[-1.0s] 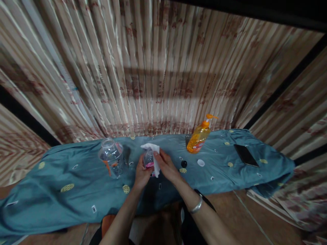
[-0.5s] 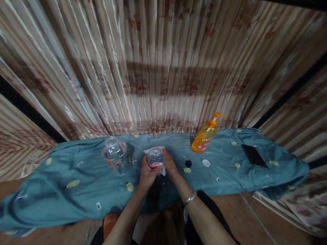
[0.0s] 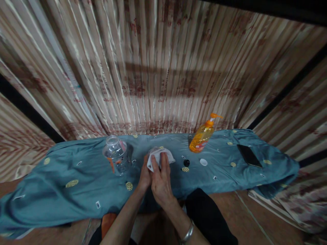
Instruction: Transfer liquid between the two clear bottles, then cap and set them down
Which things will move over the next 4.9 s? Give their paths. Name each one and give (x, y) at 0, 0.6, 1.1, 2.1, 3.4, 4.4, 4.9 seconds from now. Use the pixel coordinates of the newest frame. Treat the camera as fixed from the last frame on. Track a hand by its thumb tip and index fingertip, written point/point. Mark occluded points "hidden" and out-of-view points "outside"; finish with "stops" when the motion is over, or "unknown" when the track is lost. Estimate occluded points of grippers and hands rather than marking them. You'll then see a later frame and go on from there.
white tissue: (160, 157) (170, 180) (171, 173) (173, 175) (173, 175) (173, 175) (175, 167)
black bottle cap: (186, 163) (186, 163) (186, 163) (156, 149) hidden (155, 149) (157, 147)
right hand: (154, 172)/(152, 156) (173, 175)/(169, 166) (177, 168)/(174, 158) (160, 152)/(151, 152) (154, 152)/(158, 148) (158, 149)/(158, 143) (174, 164)/(173, 162)

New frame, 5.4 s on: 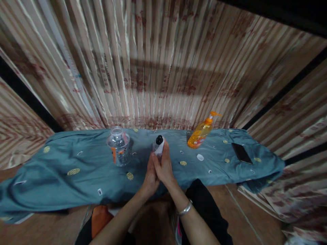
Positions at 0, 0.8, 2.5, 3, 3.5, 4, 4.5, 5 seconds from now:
small clear bottle with pink label: (157, 152) (157, 151) hidden (149, 153) (180, 158) (197, 147) (205, 144) (205, 147)
white tissue: (160, 150) (164, 153) (162, 162) (161, 167) (159, 169) stops
black bottle cap: (160, 140) (161, 139) hidden (150, 142) (185, 148) (205, 135) (214, 132) (215, 134)
right hand: (155, 154)/(164, 140) (159, 171)/(159, 157) (160, 150)/(156, 152) (162, 157)/(164, 148) (173, 166)/(175, 152) (191, 147)/(197, 145) (200, 142)/(208, 143) (203, 161)/(204, 158)

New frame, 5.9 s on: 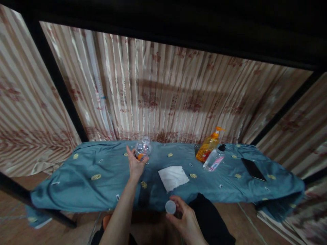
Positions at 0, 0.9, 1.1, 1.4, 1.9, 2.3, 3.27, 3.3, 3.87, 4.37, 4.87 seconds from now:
large clear bottle with orange label: (143, 150) (151, 169) (151, 170) (149, 171) (147, 171) (147, 171) (152, 171) (153, 171) (152, 177) (157, 177) (160, 180)
white tissue: (173, 178) (173, 178) (173, 178) (173, 178) (173, 178) (173, 178) (158, 153) (160, 152) (155, 155) (166, 155) (166, 148)
white bottle cap: (171, 207) (177, 170) (175, 170) (170, 170) (169, 168) (167, 165) (151, 146) (151, 146) (149, 144) (156, 145) (158, 147)
left hand: (148, 157)/(129, 145) (152, 177)/(155, 160) (152, 177)/(156, 161) (152, 178)/(156, 162) (151, 178)/(154, 162) (151, 176)/(151, 160) (156, 171)/(145, 156) (157, 171)/(146, 157) (150, 165)/(143, 157) (156, 170)/(148, 158) (157, 169)/(151, 160)
right hand: (170, 214)/(169, 199) (173, 174)/(169, 163) (172, 175)/(168, 164) (169, 168)/(171, 171) (167, 172)/(167, 165) (170, 164)/(169, 160) (160, 154)/(155, 149) (160, 152)/(155, 150) (154, 165)/(156, 153) (166, 154)/(159, 157) (166, 148)/(158, 151)

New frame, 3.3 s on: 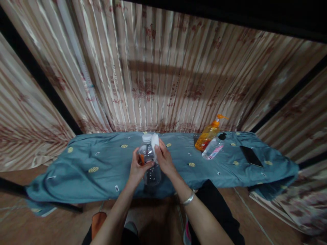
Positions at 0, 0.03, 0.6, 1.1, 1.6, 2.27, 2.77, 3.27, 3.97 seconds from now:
large clear bottle with orange label: (150, 162) (150, 162) (149, 168) (155, 168) (158, 171) (159, 174) (157, 167) (158, 172) (159, 177)
white tissue: (155, 145) (157, 143) (152, 148) (164, 146) (164, 139) (166, 146) (164, 153) (167, 140) (166, 143)
white bottle cap: (147, 137) (148, 137) (145, 135) (153, 136) (154, 137) (157, 139) (151, 134) (159, 138) (157, 143)
left hand: (154, 162)/(142, 148) (154, 162)/(143, 148) (147, 157)/(140, 149) (153, 161)/(145, 150) (154, 160)/(148, 151) (160, 165)/(153, 153) (153, 158)/(146, 149) (155, 162)/(153, 154) (161, 167)/(155, 154)
right hand: (157, 145)/(152, 141) (158, 143)/(152, 141) (151, 157)/(153, 144) (164, 145)/(156, 148) (164, 138)/(155, 142) (165, 145)/(159, 143) (162, 154)/(160, 146) (167, 137)/(159, 144) (165, 141)/(157, 148)

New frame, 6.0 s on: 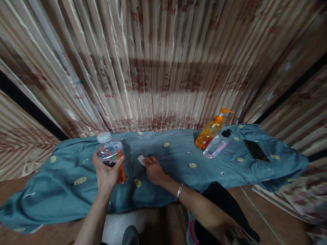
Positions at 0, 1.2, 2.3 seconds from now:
white tissue: (142, 160) (200, 148) (144, 179)
right hand: (150, 168)/(145, 161) (198, 156)/(195, 148) (151, 191)/(144, 182)

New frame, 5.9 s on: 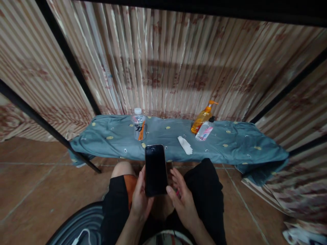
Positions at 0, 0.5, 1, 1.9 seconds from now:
left hand: (142, 170)/(148, 163) (146, 174)/(149, 165) stops
right hand: (168, 188)/(171, 171) (165, 192)/(162, 193) (161, 197)/(161, 188) (164, 191)/(160, 188)

